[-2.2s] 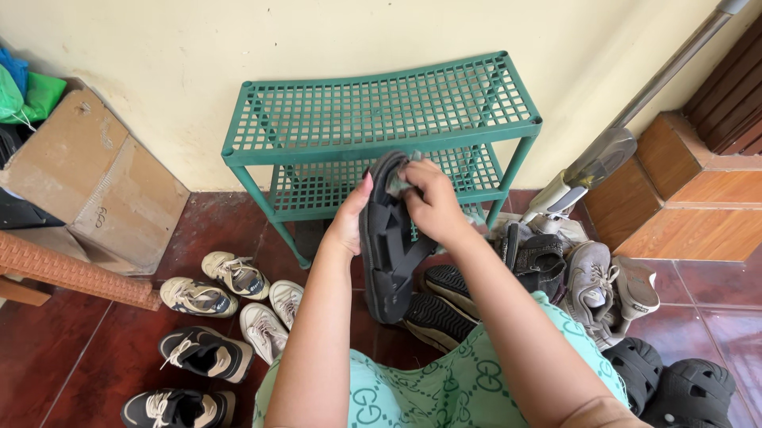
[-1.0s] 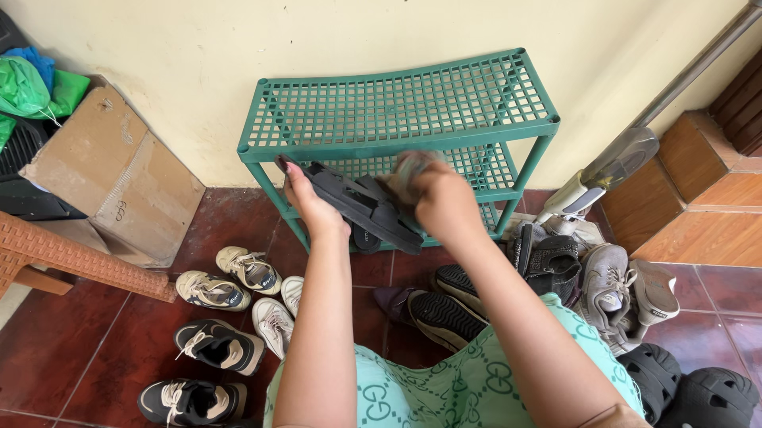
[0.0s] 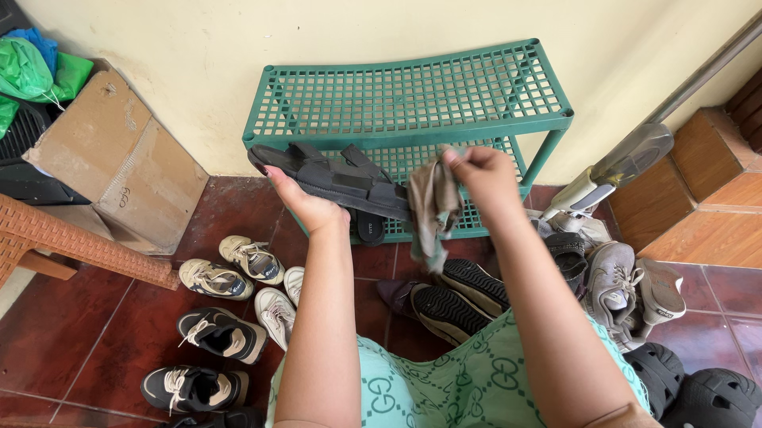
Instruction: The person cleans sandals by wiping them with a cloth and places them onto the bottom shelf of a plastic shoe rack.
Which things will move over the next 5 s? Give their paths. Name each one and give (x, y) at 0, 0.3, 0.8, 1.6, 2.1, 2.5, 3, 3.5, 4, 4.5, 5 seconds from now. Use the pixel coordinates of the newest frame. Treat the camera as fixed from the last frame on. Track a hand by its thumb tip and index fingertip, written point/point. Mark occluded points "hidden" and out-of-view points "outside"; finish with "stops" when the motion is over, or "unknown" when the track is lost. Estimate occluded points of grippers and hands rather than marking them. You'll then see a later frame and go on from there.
black strap sandal: (333, 182) (340, 186) (320, 188) (319, 185) (318, 188) (314, 177) (341, 157) (318, 155) (352, 127) (381, 123) (366, 118)
striped green and brown cloth: (432, 204) (453, 206) (393, 248) (405, 260) (398, 264) (439, 235) (397, 263) (427, 207) (429, 249) (462, 248) (426, 232)
left hand: (265, 174)/(280, 147) (255, 179)/(281, 151) (240, 192)/(259, 169) (236, 186)/(243, 166) (237, 195)/(257, 161) (215, 208)/(239, 157) (259, 177)/(277, 180) (323, 162)/(320, 170) (365, 164)/(326, 149) (379, 167)/(342, 134) (373, 161)/(334, 133)
right hand: (447, 151)/(446, 161) (466, 135)/(458, 147) (394, 210)/(385, 201) (419, 200)/(407, 186) (406, 208)/(396, 196) (440, 178)/(434, 172) (424, 160)/(406, 167) (411, 178)/(413, 174) (420, 178)/(417, 172) (457, 177)/(448, 181) (438, 184)/(418, 164)

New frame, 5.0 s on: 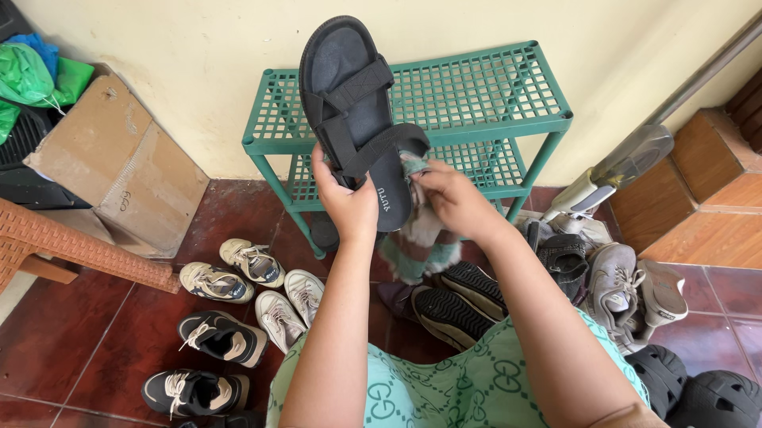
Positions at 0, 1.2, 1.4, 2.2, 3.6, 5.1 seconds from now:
black strap sandal: (357, 122) (298, 131) (314, 134) (371, 147) (348, 140) (331, 170)
striped green and brown cloth: (419, 235) (443, 245) (411, 230) (447, 255) (473, 220) (417, 192)
left hand: (365, 165)/(326, 138) (311, 163)/(265, 157) (326, 163)/(281, 152) (358, 162)/(345, 152) (322, 149)/(334, 136) (253, 191)/(278, 133)
right hand: (431, 187)/(410, 168) (437, 187)/(424, 170) (421, 190)/(406, 170) (439, 186)/(420, 176) (472, 156)/(471, 148) (421, 219)/(423, 193)

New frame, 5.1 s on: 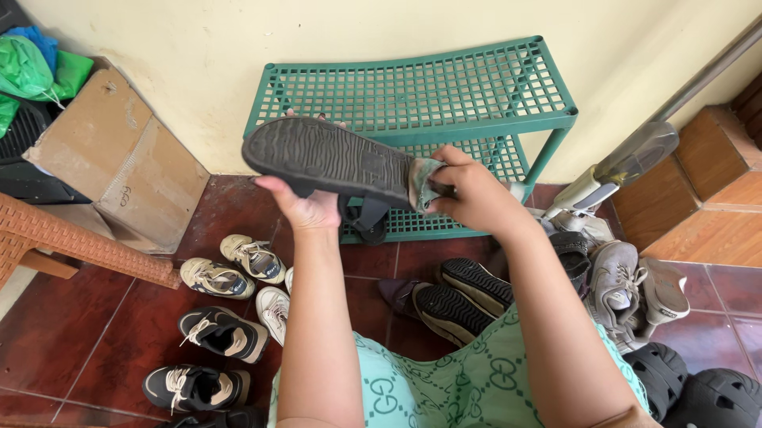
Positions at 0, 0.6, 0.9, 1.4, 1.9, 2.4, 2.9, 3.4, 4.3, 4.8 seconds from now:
black strap sandal: (339, 160) (380, 147) (370, 156) (353, 179) (394, 175) (394, 162) (405, 174) (402, 170) (425, 171) (397, 153)
striped green and brown cloth: (426, 184) (454, 209) (383, 190) (440, 217) (443, 164) (451, 201) (455, 230) (448, 213) (490, 206) (515, 174)
left hand: (261, 181)/(287, 122) (369, 151)/(369, 131) (350, 148)/(341, 132) (284, 144)/(302, 143) (417, 163)/(368, 125) (429, 181)/(383, 123) (442, 203)/(416, 132) (438, 189)/(400, 122) (383, 173)/(381, 159) (366, 155)/(362, 147)
right hand: (430, 213)/(432, 186) (384, 208)/(378, 193) (395, 205)/(386, 186) (459, 185)/(445, 175) (451, 152)/(457, 130) (437, 158)/(442, 142) (463, 153)/(467, 158) (437, 156)/(461, 166) (521, 122)/(507, 133) (441, 190)/(429, 185)

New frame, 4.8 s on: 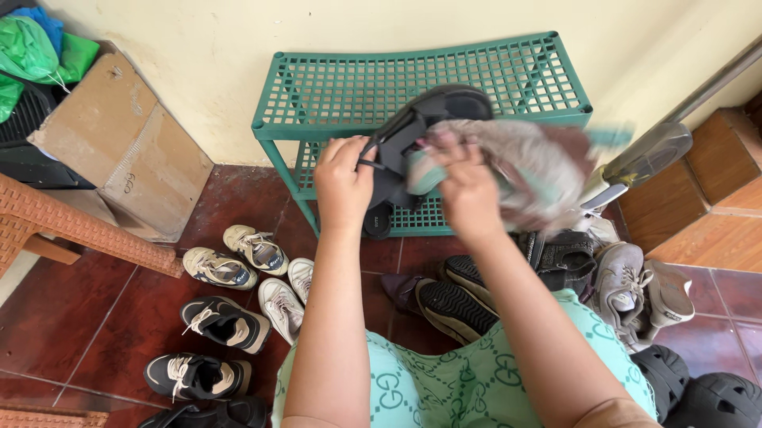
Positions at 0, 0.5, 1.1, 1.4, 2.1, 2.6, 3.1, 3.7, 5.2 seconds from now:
black strap sandal: (402, 145) (424, 170) (424, 170) (409, 170) (389, 134) (414, 142) (383, 121) (355, 120) (391, 273)
striped green and brown cloth: (522, 169) (418, 166) (472, 195) (457, 144) (458, 210) (475, 195) (419, 195) (426, 255) (425, 302)
left hand: (372, 147)/(367, 138) (388, 165)/(393, 155) (399, 161)/(394, 151) (386, 157)/(383, 146) (339, 147)/(335, 140) (369, 150)/(366, 142) (343, 152)/(341, 145) (326, 154)/(324, 152) (390, 331)/(387, 294)
right hand: (446, 183)/(434, 178) (435, 172)/(436, 167) (486, 144)/(491, 148) (459, 152)/(466, 155) (471, 146)/(471, 152) (496, 141)/(496, 149) (421, 183)/(425, 181) (416, 187)/(415, 188) (410, 262)/(417, 267)

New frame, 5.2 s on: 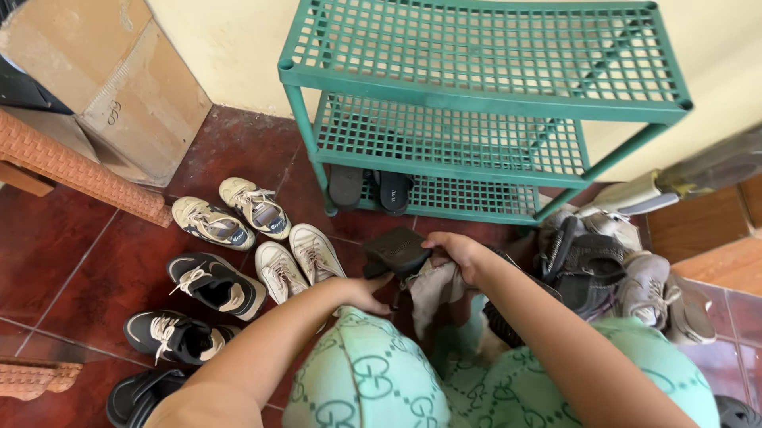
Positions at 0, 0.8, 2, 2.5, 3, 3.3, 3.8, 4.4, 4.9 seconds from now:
black strap sandal: (396, 252) (405, 201) (391, 196) (393, 187) (389, 186) (391, 190) (388, 189) (371, 189) (378, 187)
striped green and brown cloth: (433, 289) (411, 261) (404, 247) (403, 234) (407, 222) (420, 236) (414, 233) (408, 224) (406, 223)
left hand: (390, 315)/(388, 273) (378, 224)/(383, 216) (364, 208)/(367, 203) (377, 195)/(370, 190) (362, 206)/(363, 207) (384, 190)/(378, 193) (388, 204)/(383, 206) (338, 189)/(325, 192) (373, 203)/(357, 209)
right hand: (421, 243)/(428, 250) (424, 212)/(422, 206) (418, 196)/(407, 206) (406, 185)/(399, 191) (406, 182)/(406, 191) (410, 212)/(417, 218) (394, 185)/(406, 176) (376, 180)/(397, 160) (383, 181)/(405, 158)

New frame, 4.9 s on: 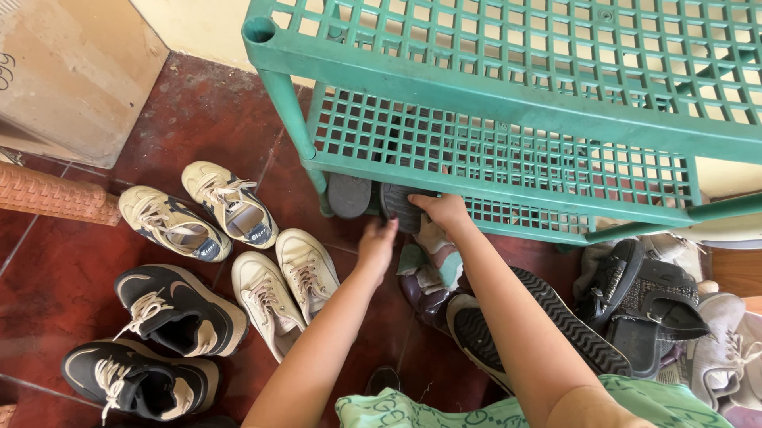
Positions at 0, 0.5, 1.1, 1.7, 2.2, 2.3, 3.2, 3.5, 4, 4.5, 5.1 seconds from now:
black strap sandal: (402, 202) (402, 204) (420, 203) (442, 204) (457, 232) (454, 279) (413, 210) (419, 205) (409, 205) (404, 205) (413, 205)
striped green and brown cloth: (435, 253) (435, 251) (444, 250) (451, 244) (528, 264) (540, 259) (444, 257) (423, 248) (417, 255) stops
left hand: (392, 219)/(369, 220) (400, 223)/(402, 220) (401, 216)/(387, 213) (427, 234)/(418, 208) (370, 200)/(384, 202) (382, 218)/(402, 220) (390, 203)/(386, 194) (408, 208)/(397, 189) (403, 212)/(386, 187) (400, 211)/(385, 187) (398, 219)/(393, 210)
right hand: (412, 198)/(439, 166) (409, 194)/(429, 160) (439, 185)/(450, 171) (469, 198)/(465, 191) (524, 240)/(503, 231) (515, 249)/(494, 242) (440, 203)/(427, 214) (437, 197)/(427, 202) (421, 208)/(440, 198) (425, 193)/(424, 194) (434, 197)/(433, 206)

